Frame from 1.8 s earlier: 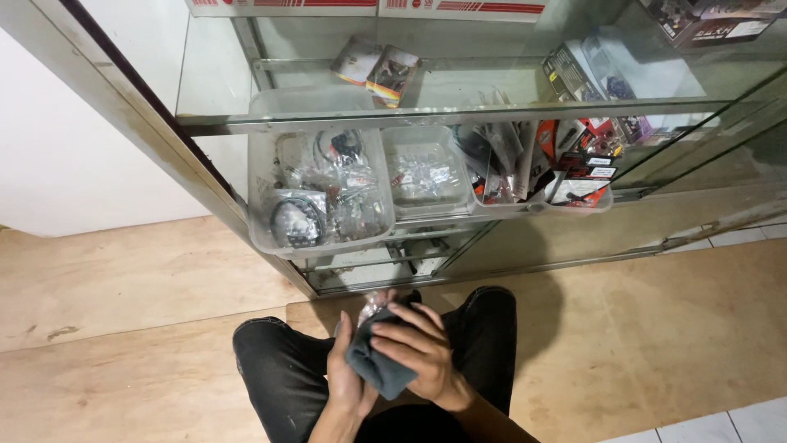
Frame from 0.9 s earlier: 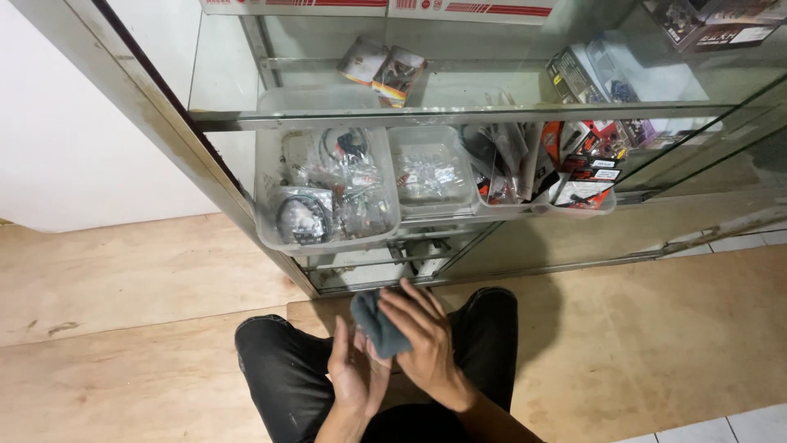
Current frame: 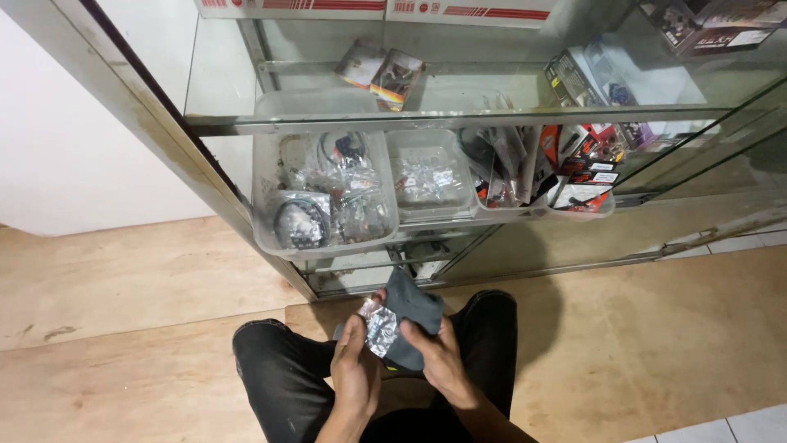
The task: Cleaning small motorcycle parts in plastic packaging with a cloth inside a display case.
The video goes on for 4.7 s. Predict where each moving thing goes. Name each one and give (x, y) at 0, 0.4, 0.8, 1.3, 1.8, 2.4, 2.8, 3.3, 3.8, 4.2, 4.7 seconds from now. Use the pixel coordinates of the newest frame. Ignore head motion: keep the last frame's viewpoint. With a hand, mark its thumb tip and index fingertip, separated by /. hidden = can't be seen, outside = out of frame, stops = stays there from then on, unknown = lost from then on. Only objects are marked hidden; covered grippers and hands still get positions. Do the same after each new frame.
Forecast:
dark grey cloth: (412, 315) (399, 340) (401, 322) (386, 348) (381, 346) (377, 359) (412, 324) (410, 321) (387, 352) (386, 362) (405, 320)
clear packet of long bolts: (379, 327) (372, 322) (371, 318) (367, 317) (367, 317) (368, 317) (368, 323) (365, 317) (368, 314) (366, 314) (372, 333)
left hand: (356, 319)/(379, 298) (339, 317)/(372, 287) (341, 314)/(373, 288) (337, 316)/(378, 293) (334, 318)/(381, 315) (341, 318)/(374, 291) (344, 318)/(366, 292) (340, 318)/(355, 284) (345, 319)/(369, 288) (344, 319)/(371, 293) (348, 316)/(384, 307)
right hand: (404, 328)/(398, 305) (387, 338)/(400, 316) (399, 321)/(402, 300) (380, 344)/(383, 332) (379, 347)/(375, 332) (370, 362)/(369, 347) (400, 326)/(418, 306) (409, 316)/(411, 301) (377, 348)/(381, 341) (376, 363)/(379, 355) (394, 323)/(406, 303)

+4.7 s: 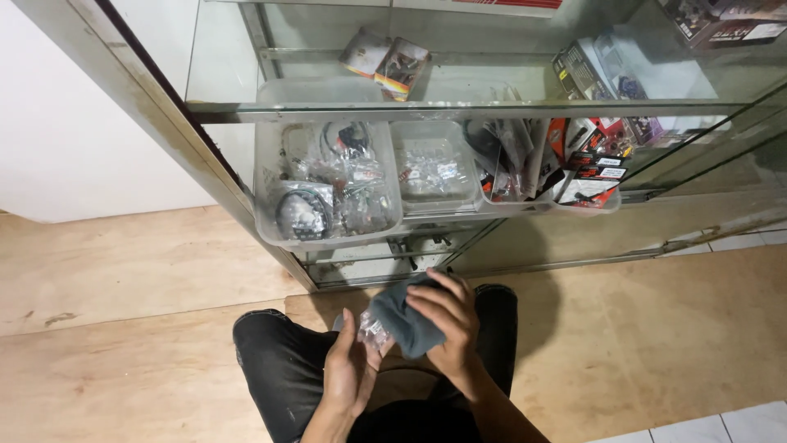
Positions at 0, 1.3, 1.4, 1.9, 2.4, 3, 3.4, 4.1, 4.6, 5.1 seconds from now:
dark grey cloth: (405, 315) (408, 315) (402, 327) (410, 317) (380, 335) (374, 342) (418, 306) (387, 324) (380, 331) (376, 333)
clear packet of long bolts: (371, 329) (371, 318) (367, 314) (374, 321) (368, 303) (369, 300) (375, 329) (364, 325) (369, 300) (366, 304)
left hand: (348, 311)/(384, 302) (349, 315)/(373, 291) (341, 311)/(377, 289) (348, 315)/(377, 295) (343, 321)/(379, 306) (331, 320)/(375, 299) (362, 318)/(383, 307) (349, 318)/(372, 295) (344, 315)/(377, 294) (339, 318)/(375, 299)
right hand: (394, 318)/(406, 299) (414, 313)/(408, 293) (391, 325)/(404, 311) (402, 315)/(407, 291) (375, 335)/(374, 319) (374, 341)/(365, 331) (429, 327)/(421, 287) (382, 327)/(389, 305) (376, 333)/(375, 318) (374, 333)/(371, 323)

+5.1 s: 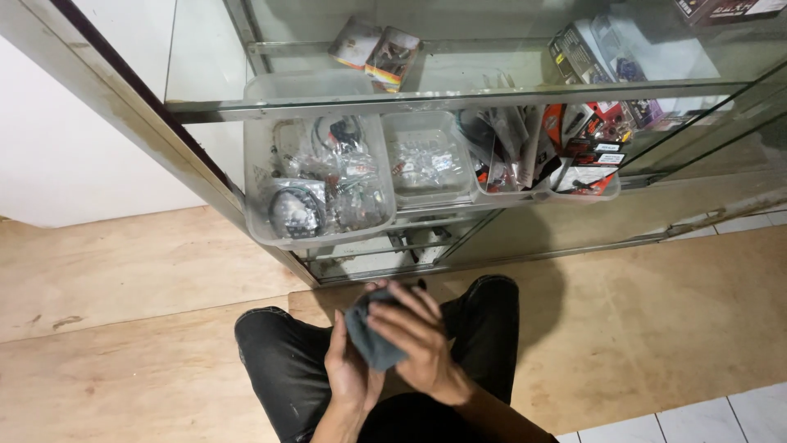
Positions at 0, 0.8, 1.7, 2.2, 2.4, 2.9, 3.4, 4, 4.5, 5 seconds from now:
dark grey cloth: (374, 330) (390, 327) (379, 325) (397, 315) (368, 344) (392, 322) (407, 306) (373, 354) (395, 308) (395, 312)
clear packet of long bolts: (363, 301) (358, 307) (360, 311) (361, 313) (364, 297) (357, 315) (373, 318) (366, 317) (360, 316) (365, 329)
left hand: (335, 315)/(372, 295) (341, 310)/(364, 285) (342, 313)/(368, 298) (339, 310)/(363, 285) (331, 313)/(367, 288) (338, 311)/(365, 285) (350, 313)/(366, 295) (365, 323)/(359, 295) (329, 311)/(365, 286) (342, 313)/(369, 300)
right hand: (372, 330)/(368, 320) (381, 332)/(390, 317) (376, 331)/(372, 314) (390, 319)/(396, 299) (365, 346)/(360, 335) (383, 328)/(392, 308) (402, 315)/(404, 290) (371, 359)/(369, 328) (410, 317)/(400, 286) (388, 314)/(392, 293)

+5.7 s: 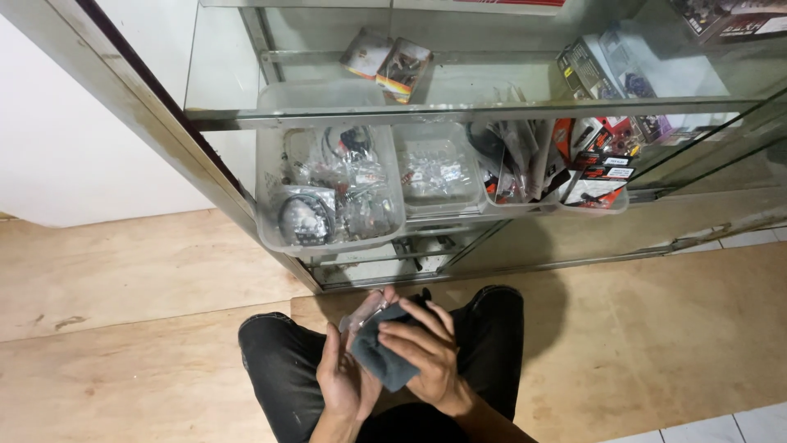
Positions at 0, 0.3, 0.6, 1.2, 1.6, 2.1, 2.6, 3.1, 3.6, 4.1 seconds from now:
dark grey cloth: (385, 348) (409, 320) (387, 346) (385, 334) (382, 337) (392, 334) (395, 325) (400, 320) (398, 338) (383, 337)
left hand: (329, 326)/(377, 296) (332, 317)/(376, 290) (334, 320)/(383, 292) (342, 318)/(375, 310) (344, 314)/(384, 290) (334, 317)/(375, 287) (344, 313)/(386, 287) (355, 316)/(382, 304) (350, 315)/(381, 292) (344, 312)/(380, 288)
right hand: (376, 352)/(378, 338) (400, 324)/(410, 305) (377, 349)/(380, 337) (381, 334)/(380, 320) (377, 339)/(378, 327) (385, 338)/(386, 323) (393, 325)/(391, 311) (402, 322)/(395, 303) (392, 343)/(391, 325) (375, 340)/(378, 324)

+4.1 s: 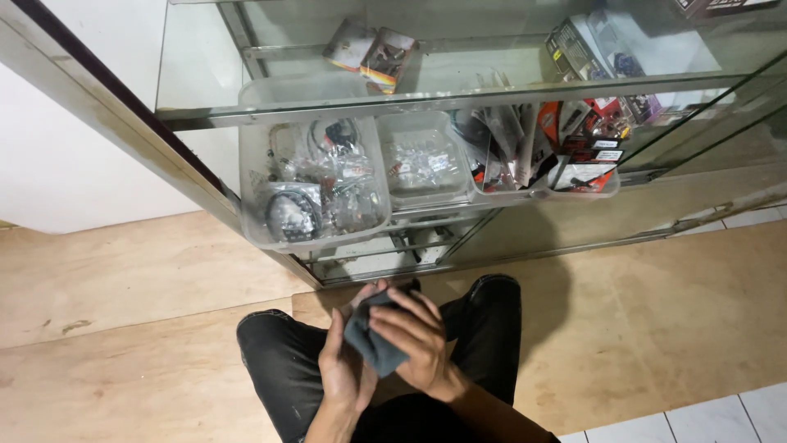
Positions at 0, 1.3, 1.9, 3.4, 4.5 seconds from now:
dark grey cloth: (375, 333) (393, 308) (398, 313) (400, 319) (440, 287)
clear packet of long bolts: (357, 304) (363, 323) (366, 321) (359, 303) (398, 192)
left hand: (335, 311)/(371, 285) (326, 314)/(362, 287) (346, 314)/(366, 288) (347, 307)/(364, 281) (391, 192)/(395, 182)
right hand: (368, 337)/(370, 322) (400, 312)/(399, 285) (397, 315)/(394, 291) (404, 324)/(402, 301) (452, 297)/(447, 272)

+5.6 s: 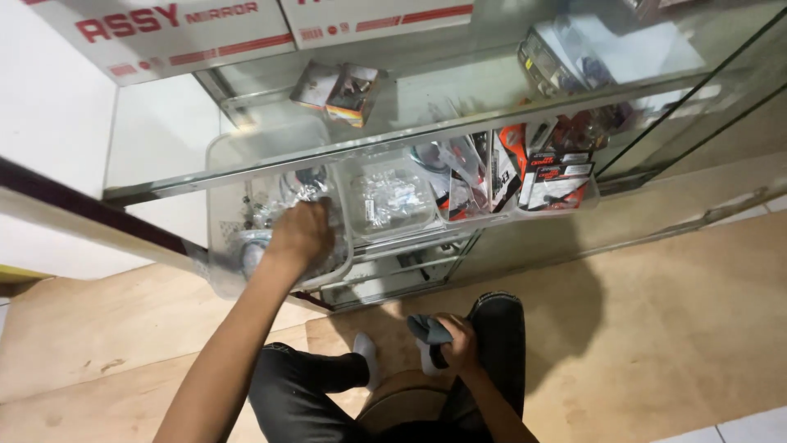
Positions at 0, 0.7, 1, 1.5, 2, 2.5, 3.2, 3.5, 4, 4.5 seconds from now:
dark grey cloth: (428, 329) (444, 333) (443, 314) (376, 341) (376, 336) (360, 347) (356, 390) (364, 378) (383, 337) (369, 365)
clear packet of small parts: hidden (304, 254) (322, 320) (345, 348) (348, 352) (337, 346) (342, 341) (341, 329) (352, 351) (335, 356)
left hand: (322, 227)/(323, 218) (293, 280)/(303, 257) (312, 326)/(329, 307) (343, 356)/(347, 319) (345, 363)/(352, 323) (319, 348)/(332, 337) (325, 345)/(344, 319) (328, 344)/(345, 316) (327, 349)/(344, 333) (317, 350)/(343, 325)
right hand: (441, 338)/(432, 317) (462, 345)/(453, 321) (455, 332)/(456, 299) (366, 338)/(371, 317) (372, 332)/(373, 310) (365, 348)/(354, 327) (360, 398)/(348, 384) (361, 379)/(363, 363) (394, 338)/(385, 313) (370, 369)/(359, 351)

